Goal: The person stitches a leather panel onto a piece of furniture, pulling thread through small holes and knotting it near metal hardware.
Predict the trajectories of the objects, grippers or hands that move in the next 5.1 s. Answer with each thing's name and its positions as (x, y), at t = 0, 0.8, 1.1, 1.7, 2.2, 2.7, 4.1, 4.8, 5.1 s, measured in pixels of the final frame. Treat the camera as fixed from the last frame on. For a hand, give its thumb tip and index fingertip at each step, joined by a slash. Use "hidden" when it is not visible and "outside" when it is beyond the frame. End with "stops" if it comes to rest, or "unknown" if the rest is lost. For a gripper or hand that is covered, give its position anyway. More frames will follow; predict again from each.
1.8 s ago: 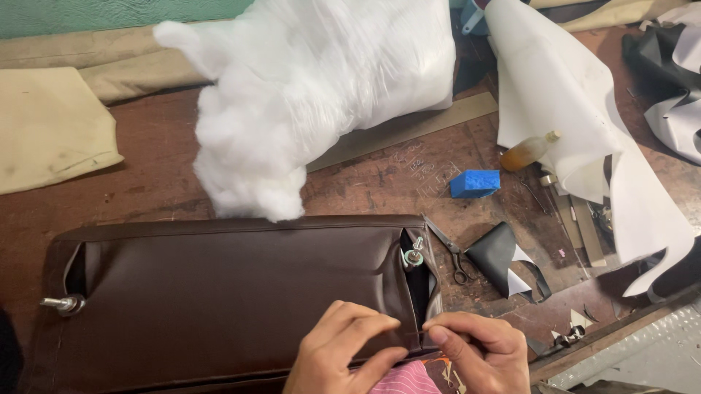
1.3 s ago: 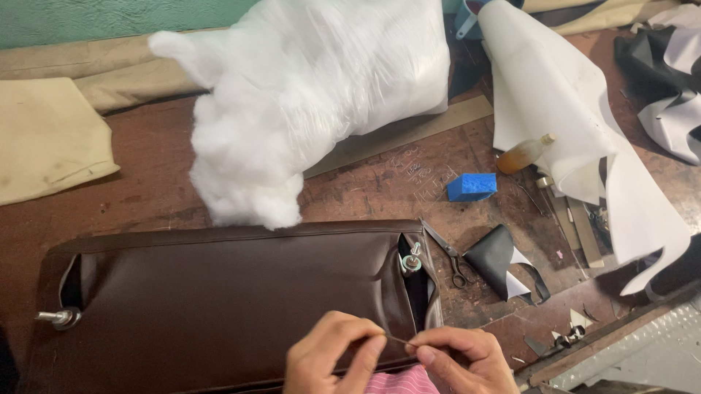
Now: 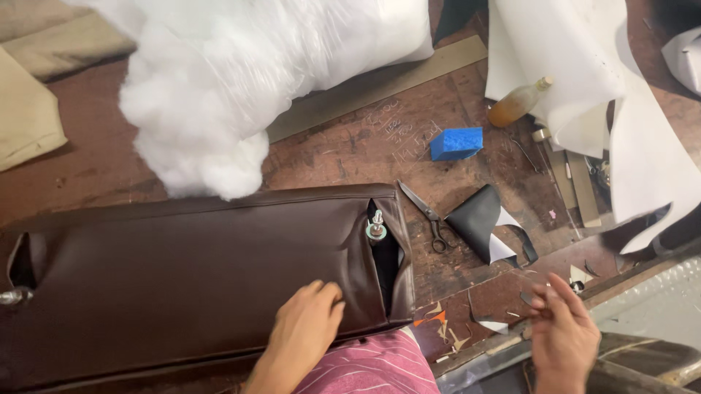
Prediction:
brown leather cushion: (203, 290) (217, 296) (231, 301) (245, 293) (243, 291) (240, 293) (253, 293) (247, 299) (246, 304)
curved needle with thread: (528, 300) (408, 231) (409, 224) (411, 219) (407, 219) (405, 218) hidden hidden hidden
metal bolt with washer: (377, 228) (377, 228) (377, 228) (377, 228) (377, 228) (377, 228) (377, 178) (386, 240) (389, 260)
left hand: (338, 306)/(334, 300) (394, 272)/(387, 271) (397, 270)/(393, 272) (391, 267)/(385, 265) (396, 265)/(385, 257) (407, 264)/(383, 257) (409, 269)/(387, 264) stops
right hand: (553, 293)/(554, 277) (398, 259)/(399, 234) (401, 260)/(399, 230) (399, 257)/(400, 225) (398, 258)/(398, 227) (397, 254)/(395, 226) (381, 160)/(375, 162) (396, 237)/(388, 229) (399, 257)/(392, 250)

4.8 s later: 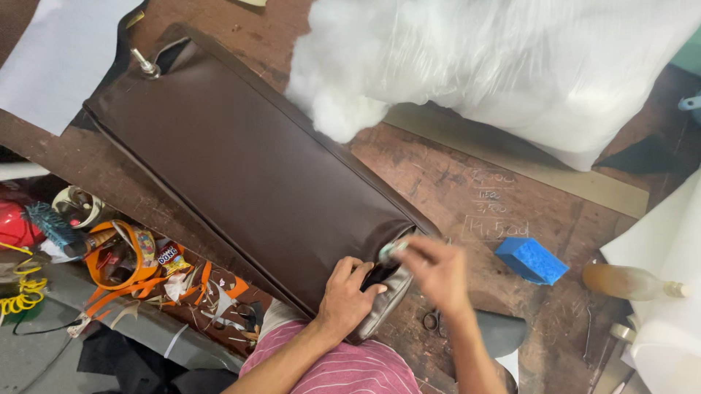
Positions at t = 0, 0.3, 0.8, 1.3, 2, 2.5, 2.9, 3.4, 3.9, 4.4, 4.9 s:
brown leather cushion: (261, 184) (257, 186) (261, 184) (261, 185) (255, 169) (244, 138) (238, 134) (245, 129) (242, 135) (246, 134) (247, 132)
curved needle with thread: hidden hidden hidden hidden hidden hidden (399, 275) (395, 270) (391, 265) (386, 260) (387, 260)
metal bolt with washer: (392, 252) (376, 267) (380, 267) (387, 260) (381, 250) stops
left hand: (383, 289)/(372, 265) (378, 289)/(369, 268) (380, 290)/(370, 269) (383, 292)/(371, 267) (367, 271)/(365, 267) (364, 260)/(362, 255) (359, 250)/(359, 245) (357, 245)/(357, 247) (360, 257)/(360, 254) (363, 257)/(368, 255) (362, 256)/(367, 256)
right hand: (400, 255)/(402, 244) (385, 269)/(385, 259) (383, 279)/(388, 260) (401, 260)/(404, 248) (392, 278)/(397, 281) (375, 263)/(380, 264) (372, 262)/(382, 262) (377, 265)/(384, 266) (368, 262)/(376, 260) stops

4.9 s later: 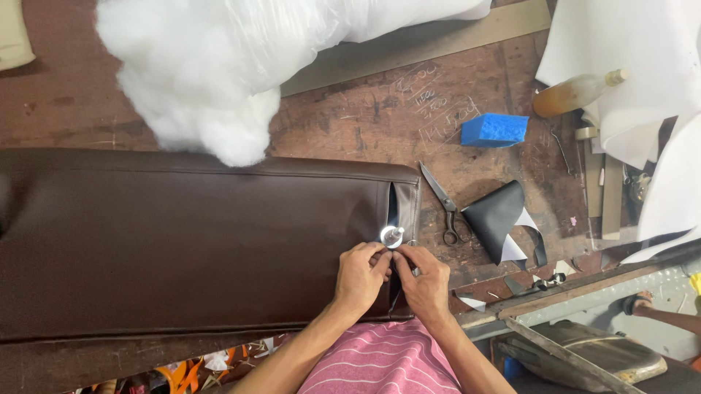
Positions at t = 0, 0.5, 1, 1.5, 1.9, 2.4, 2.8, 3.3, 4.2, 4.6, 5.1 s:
curved needle with thread: (412, 242) (413, 243) (419, 245) (407, 244) (408, 243) (406, 243) (405, 244) (398, 244) (401, 247) stops
right hand: (398, 254)/(400, 245) (399, 255)/(402, 247) (437, 252)/(434, 241) (410, 248)/(412, 241) (413, 247)/(416, 244) (408, 248)/(413, 247) (408, 251)/(414, 249) (409, 249)/(411, 247) (408, 250)/(400, 246) (406, 252)/(398, 248) (405, 254)/(399, 254)

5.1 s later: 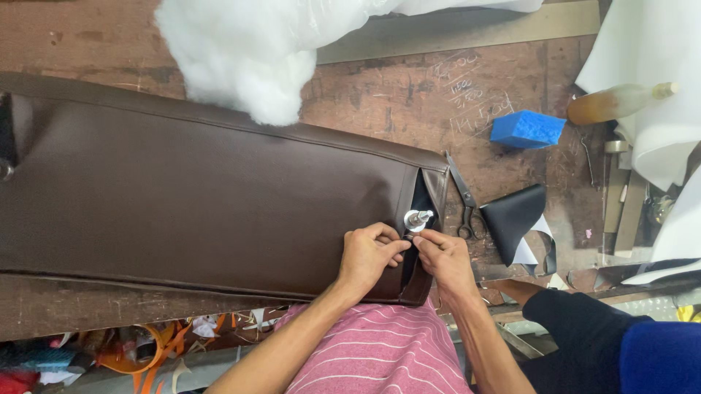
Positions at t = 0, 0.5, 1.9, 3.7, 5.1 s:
brown leather cushion: (214, 195) (212, 193) (208, 198) (208, 200) (247, 240)
curved needle with thread: (410, 235) (406, 237) (419, 240) (669, 340) (591, 242)
left hand: (407, 241)/(402, 242) (403, 241)/(400, 241) (415, 249)/(412, 245) (369, 219)/(367, 203) (419, 252)/(417, 259)
right hand: (416, 240)/(409, 240) (412, 240)/(405, 240) (429, 242)/(427, 228) outside (601, 224)/(594, 230)

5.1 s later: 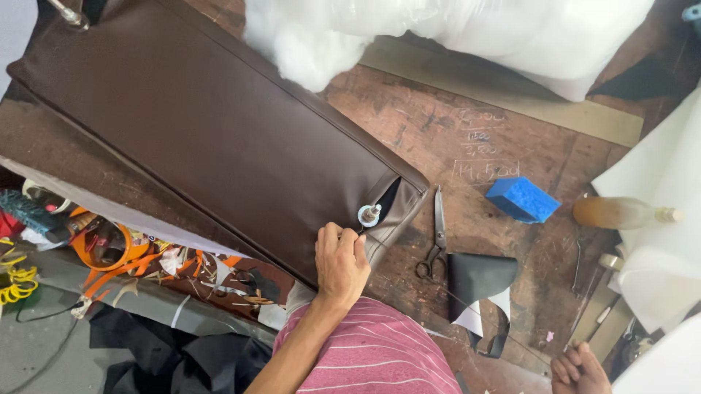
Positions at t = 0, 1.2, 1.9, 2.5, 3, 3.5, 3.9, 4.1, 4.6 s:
brown leather cushion: (219, 137) (241, 159) (246, 170) (244, 169) (245, 164) (258, 154) (253, 143) (251, 146) (252, 149)
curved needle with thread: (567, 350) (538, 332) (386, 243) (382, 242) (383, 240) (392, 234) stops
left hand: (365, 239)/(358, 244) (373, 246)/(368, 250) (373, 250)/(367, 253) (375, 250)/(369, 253) (378, 250)/(372, 252) (392, 234)/(393, 226) (388, 235)/(385, 231) (390, 238)/(386, 232) (392, 236)/(392, 230)
right hand: (587, 335)/(576, 339) (540, 312)/(529, 312) (395, 248)/(397, 243) (387, 249)/(391, 245) (388, 246)/(390, 244) (394, 241)/(394, 240) (395, 237)/(395, 236) stops

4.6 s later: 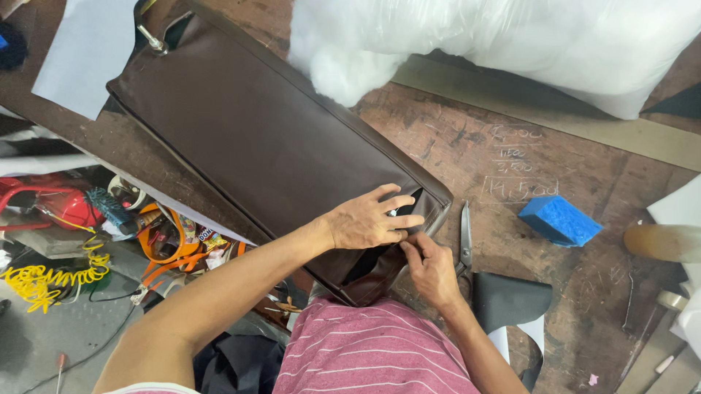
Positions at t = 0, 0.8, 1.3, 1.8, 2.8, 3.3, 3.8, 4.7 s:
left hand: (397, 241)/(398, 236) (394, 238)/(398, 234) (396, 238)/(402, 229) (397, 237)/(403, 228) (394, 238)/(401, 228) (395, 253)/(392, 245) (392, 254)/(390, 249) (388, 254)/(388, 248)

